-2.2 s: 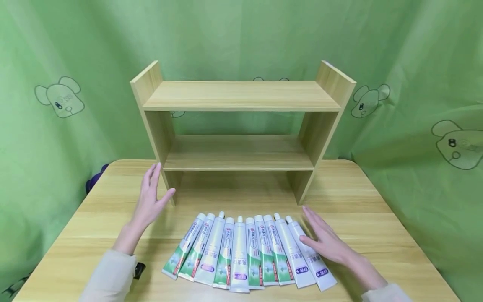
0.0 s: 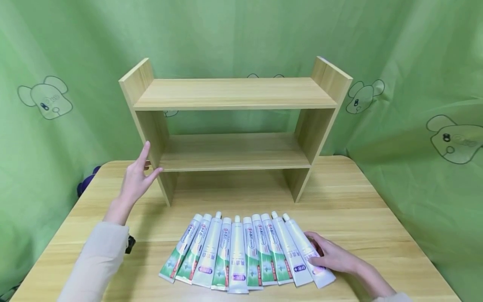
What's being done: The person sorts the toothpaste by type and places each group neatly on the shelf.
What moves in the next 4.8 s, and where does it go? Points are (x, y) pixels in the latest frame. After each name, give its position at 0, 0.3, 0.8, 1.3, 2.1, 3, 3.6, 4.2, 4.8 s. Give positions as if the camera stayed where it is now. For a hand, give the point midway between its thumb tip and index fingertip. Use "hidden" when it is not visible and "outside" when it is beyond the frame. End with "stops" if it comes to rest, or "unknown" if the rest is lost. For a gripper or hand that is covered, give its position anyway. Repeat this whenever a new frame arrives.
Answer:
white and purple toothpaste tube: (310, 254) (310, 252) (310, 247) (310, 229) (306, 215) (316, 195) (321, 181) (335, 151) (335, 130)
right hand: (316, 244) (316, 242) (319, 238) (321, 221) (317, 209) (330, 192) (337, 177) (352, 148) (351, 124)

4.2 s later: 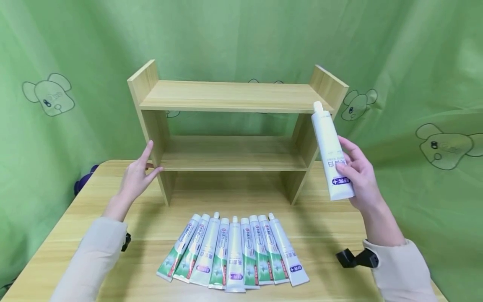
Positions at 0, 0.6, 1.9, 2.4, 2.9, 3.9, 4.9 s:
white and purple toothpaste tube: (332, 153) (332, 134) (329, 110) (328, 108) (322, 103) (314, 96) (313, 94)
right hand: (347, 151) (347, 129) (352, 110) (349, 119) (346, 117) (337, 110) (343, 114)

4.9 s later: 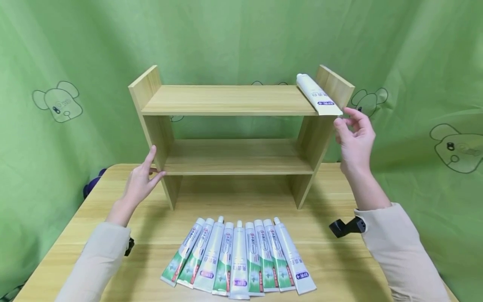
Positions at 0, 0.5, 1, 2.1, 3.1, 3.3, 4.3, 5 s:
white and purple toothpaste tube: (294, 258) (294, 258) (294, 258) (294, 258) (294, 258) (294, 258) (294, 256) (293, 246)
right hand: (349, 115) (346, 139) (335, 164) (318, 209) (308, 239) (307, 240) (301, 249) (301, 238)

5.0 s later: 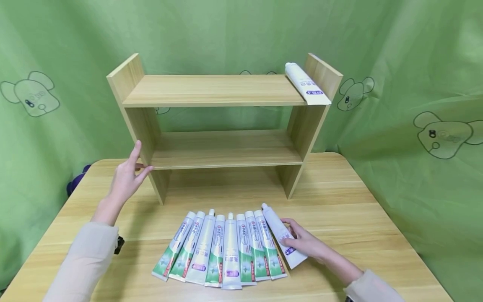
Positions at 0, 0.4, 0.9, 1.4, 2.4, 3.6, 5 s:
white and purple toothpaste tube: (284, 237) (281, 222) (286, 204) (289, 199) (300, 152) (295, 120) (295, 102)
right hand: (291, 228) (290, 216) (295, 199) (298, 193) (313, 148) (312, 127) (315, 110)

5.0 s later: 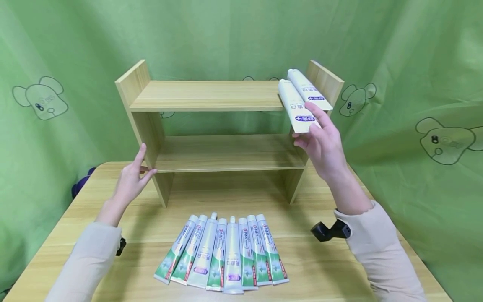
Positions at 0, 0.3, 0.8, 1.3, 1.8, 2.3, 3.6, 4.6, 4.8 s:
white and purple toothpaste tube: (297, 107) (297, 106) (293, 101) (289, 98) (286, 95) (282, 93) (280, 90) stops
right hand: (316, 115) (316, 114) (313, 112) (307, 108) (302, 105) (298, 102) (303, 113) (301, 149) (297, 157)

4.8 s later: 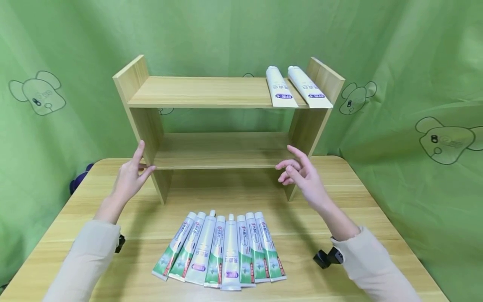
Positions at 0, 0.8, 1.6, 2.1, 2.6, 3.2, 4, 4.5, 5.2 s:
green and white toothpaste tube: (269, 247) (269, 247) (269, 247) (269, 247) (269, 247) (269, 246) (275, 240) (281, 223) (296, 193)
right hand: (297, 156) (286, 192) (279, 216) (279, 226) (279, 232) (277, 235) (281, 230) (287, 214) (304, 182)

